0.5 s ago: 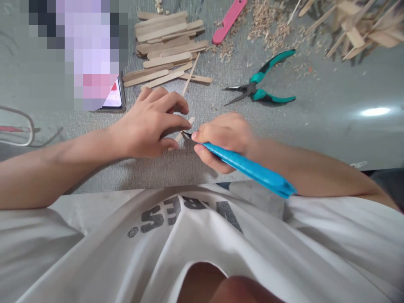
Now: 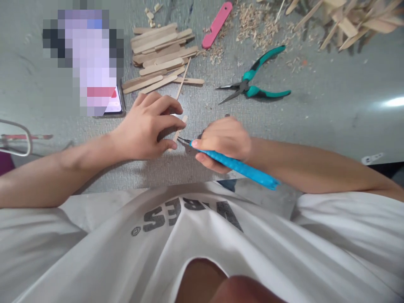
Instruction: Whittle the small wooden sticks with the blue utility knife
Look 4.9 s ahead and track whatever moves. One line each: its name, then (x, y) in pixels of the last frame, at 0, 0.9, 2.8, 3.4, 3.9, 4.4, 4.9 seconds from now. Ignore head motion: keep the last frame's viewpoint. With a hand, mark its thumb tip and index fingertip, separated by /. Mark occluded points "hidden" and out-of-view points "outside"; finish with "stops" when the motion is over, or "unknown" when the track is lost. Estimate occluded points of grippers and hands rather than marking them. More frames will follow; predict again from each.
blue utility knife: (231, 163) (234, 154) (236, 160) (233, 156) (235, 160) (229, 158) (245, 159)
small wooden stick: (179, 131) (185, 137) (185, 139) (185, 140) (183, 139) stops
left hand: (181, 144)/(182, 129) (174, 124)/(168, 131) (171, 126)/(166, 133) (172, 126)/(166, 133) (172, 124)/(167, 132) (170, 125)/(166, 132) (168, 124)/(166, 130)
right hand: (197, 157)/(194, 152) (198, 147)/(194, 144) (200, 152)/(199, 150) (197, 151)/(198, 149) (189, 146)/(197, 151) (195, 151)/(193, 147) (209, 155)/(207, 148)

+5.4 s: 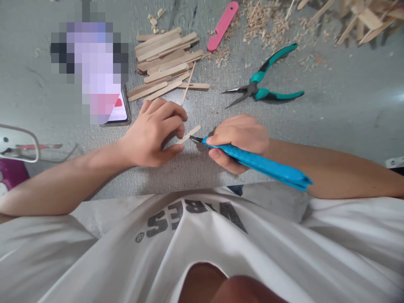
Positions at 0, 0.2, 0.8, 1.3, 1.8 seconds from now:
blue utility knife: (252, 161) (252, 159) (244, 159) stops
left hand: (182, 144)/(178, 137) (183, 146)/(190, 128) (186, 151)/(192, 126) stops

